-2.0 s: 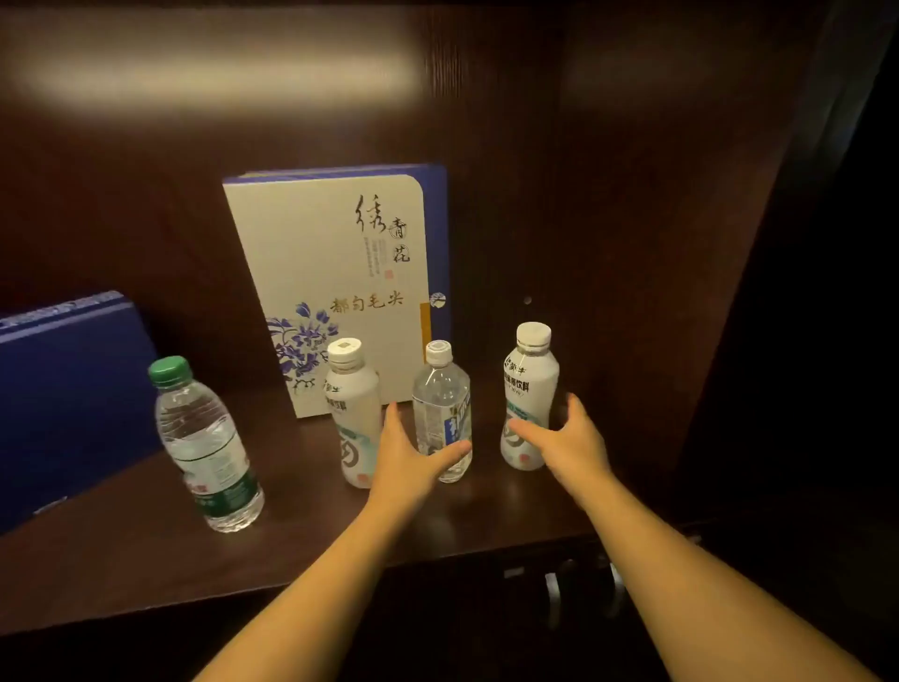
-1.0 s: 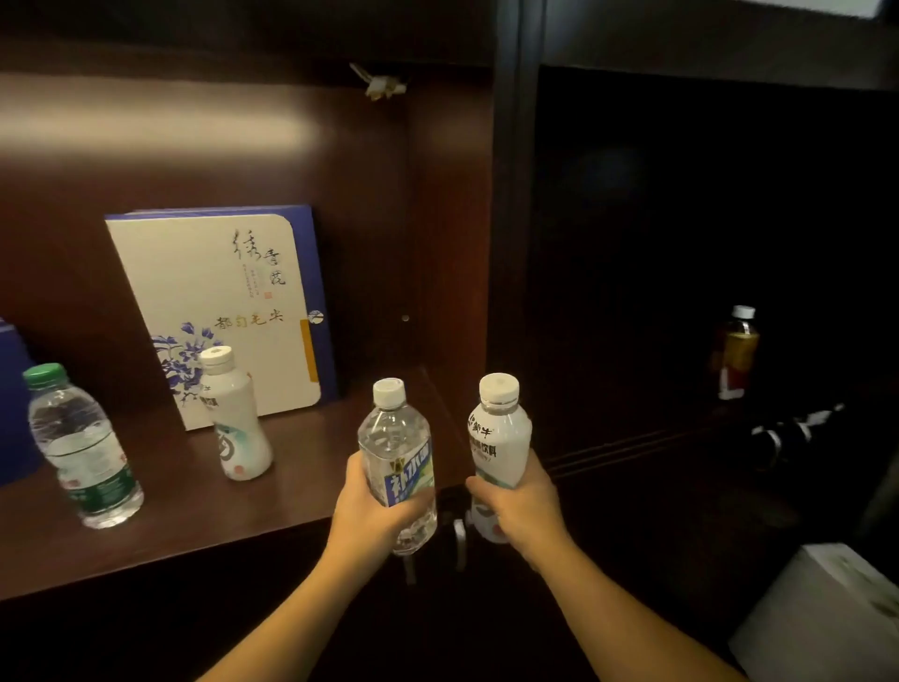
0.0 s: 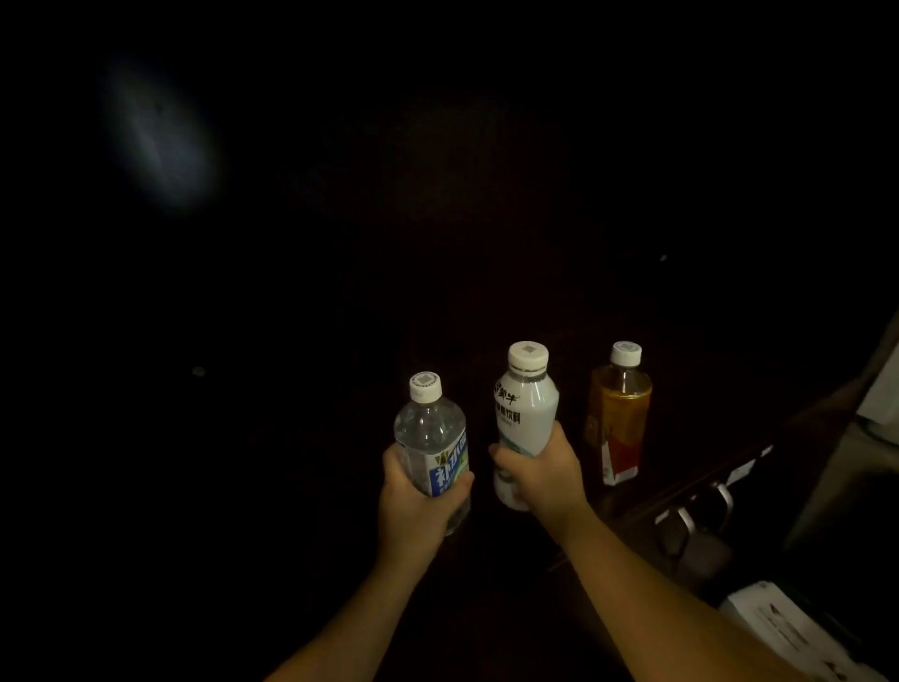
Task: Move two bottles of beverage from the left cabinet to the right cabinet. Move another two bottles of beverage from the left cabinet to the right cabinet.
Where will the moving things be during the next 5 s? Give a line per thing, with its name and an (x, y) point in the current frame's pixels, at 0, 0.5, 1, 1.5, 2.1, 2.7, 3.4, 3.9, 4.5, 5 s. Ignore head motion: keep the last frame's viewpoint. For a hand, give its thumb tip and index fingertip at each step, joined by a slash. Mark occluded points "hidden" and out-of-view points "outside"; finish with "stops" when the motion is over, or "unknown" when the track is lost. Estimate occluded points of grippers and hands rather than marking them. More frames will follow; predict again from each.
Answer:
white drink bottle: outside outside outside outside outside outside (366, 518) (339, 483) (280, 539) (280, 539)
green-capped water bottle: outside outside outside outside outside outside (236, 541) (232, 508) (120, 625) (120, 625)
left hand: (472, 480)/(423, 443) (452, 525)/(380, 474) unknown
right hand: (495, 456)/(519, 432) (499, 494)/(541, 448) outside outside outside outside (320, 552)/(358, 516) (304, 545)/(341, 502) outside outside

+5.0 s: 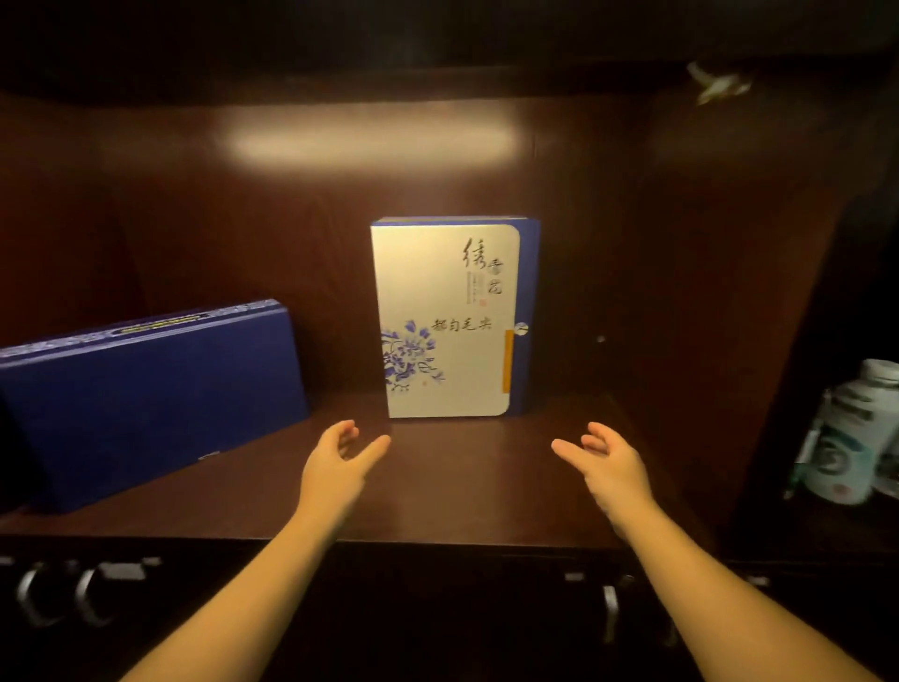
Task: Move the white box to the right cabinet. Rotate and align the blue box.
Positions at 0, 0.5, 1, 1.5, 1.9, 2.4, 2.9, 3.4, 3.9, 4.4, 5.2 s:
white floral gift box: (452, 318) (452, 314) (460, 315) (499, 347) (524, 363) (535, 369) (540, 379) stops
blue tea box: (157, 404) (157, 404) (157, 404) (157, 404) (157, 404) (157, 404) (157, 404) (157, 404) (195, 406) (163, 411) (233, 395)
left hand: (388, 437)/(356, 419) (424, 392)/(391, 373) (433, 393)/(411, 376) (448, 449)/(424, 417) (464, 468)/(433, 435) (446, 465)/(407, 433) (92, 472)/(69, 446) (12, 441)/outside (47, 430)/(34, 416) (94, 486)/(80, 446) (223, 437)/(233, 417)
right hand: (553, 444)/(586, 425) (496, 387)/(520, 363) (502, 394)/(514, 376) (537, 448)/(556, 425) (558, 475)/(578, 445) (558, 475)/(576, 448) (402, 487)/(449, 478) (249, 402)/(299, 393) (233, 374)/(281, 357) (197, 382)/(207, 396) (265, 417)/(317, 392)

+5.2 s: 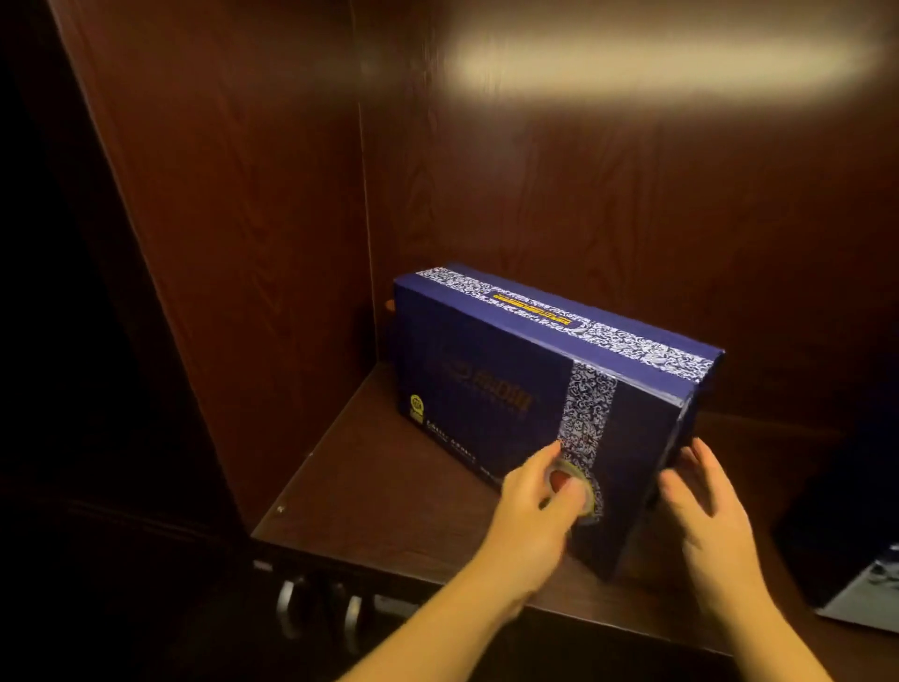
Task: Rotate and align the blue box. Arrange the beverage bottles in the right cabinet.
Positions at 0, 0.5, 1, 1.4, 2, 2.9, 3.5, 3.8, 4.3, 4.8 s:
blue tea box: (541, 408) (529, 401) (520, 415) (511, 436) (500, 437) hidden hidden hidden hidden hidden
left hand: (582, 483)/(567, 447) (445, 402)/(411, 382) (430, 446)/(370, 425) (426, 476)/(351, 455) (485, 521)/(400, 494) unknown
right hand: (644, 464)/(690, 429) (616, 503)/(668, 430) (647, 513)/(672, 457) (660, 548)/(682, 488) (738, 571)/(740, 530) outside outside outside outside outside

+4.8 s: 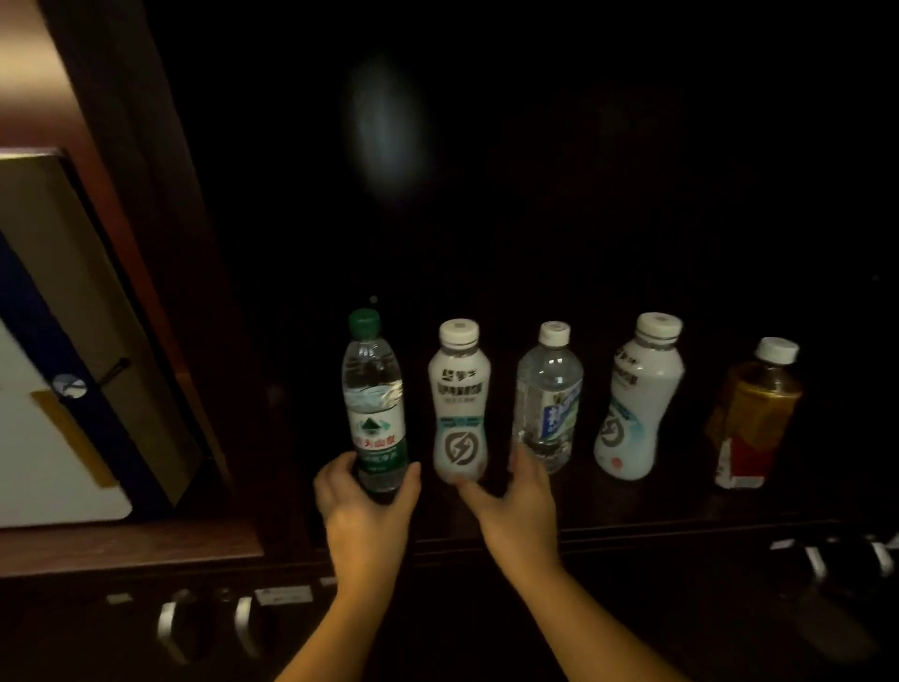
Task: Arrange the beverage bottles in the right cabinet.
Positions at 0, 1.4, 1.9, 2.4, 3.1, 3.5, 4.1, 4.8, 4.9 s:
clear bottle with blue label: (548, 398) (547, 399) (548, 399) (548, 400) (547, 400) (547, 404) (536, 399) (515, 407) (515, 407)
green-capped water bottle: (375, 404) (375, 404) (375, 404) (375, 404) (375, 404) (375, 404) (385, 402) (401, 401) (400, 402)
left hand: (419, 469)/(353, 453) (565, 454)/(530, 415) (566, 454)/(532, 414) (566, 454)/(531, 414) (565, 455)/(527, 415) (495, 511)/(459, 480) (410, 467)/(374, 435) (427, 474)/(383, 435) (425, 474)/(383, 434)
right hand: (457, 476)/(512, 439) (589, 452)/(644, 425) (687, 460)/(743, 454) (714, 459)/(744, 416) (701, 462)/(742, 431) (598, 501)/(644, 454) (512, 462)/(533, 428) (626, 456)/(692, 428) (612, 455)/(646, 419)

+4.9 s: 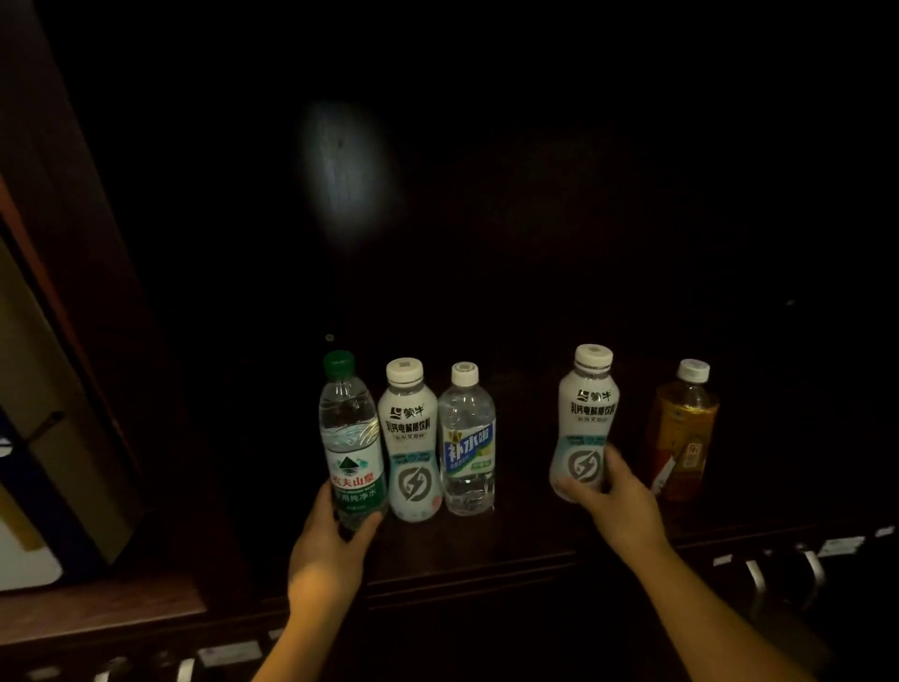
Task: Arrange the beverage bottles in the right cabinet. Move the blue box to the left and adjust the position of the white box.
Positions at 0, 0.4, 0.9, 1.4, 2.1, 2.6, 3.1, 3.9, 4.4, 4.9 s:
white drink bottle: (584, 423) (519, 429) (521, 431) (521, 431) (521, 431) (521, 431) hidden hidden hidden hidden
green-capped water bottle: (351, 442) (351, 441) (351, 441) (350, 441) (336, 463) stops
amber tea bottle: (683, 432) (683, 432) (683, 432) (608, 431) (568, 439) hidden hidden hidden hidden hidden
left hand: (379, 513)/(337, 474) (378, 514)/(337, 475) (381, 516)/(335, 479) (378, 516)/(336, 477) (326, 578)/(277, 527) outside outside outside outside outside
right hand: (560, 483)/(592, 446) (501, 491)/(521, 458) (665, 479)/(734, 453) (583, 484)/(600, 453) (540, 525)/(585, 501) outside/(21, 644) outside outside outside outside

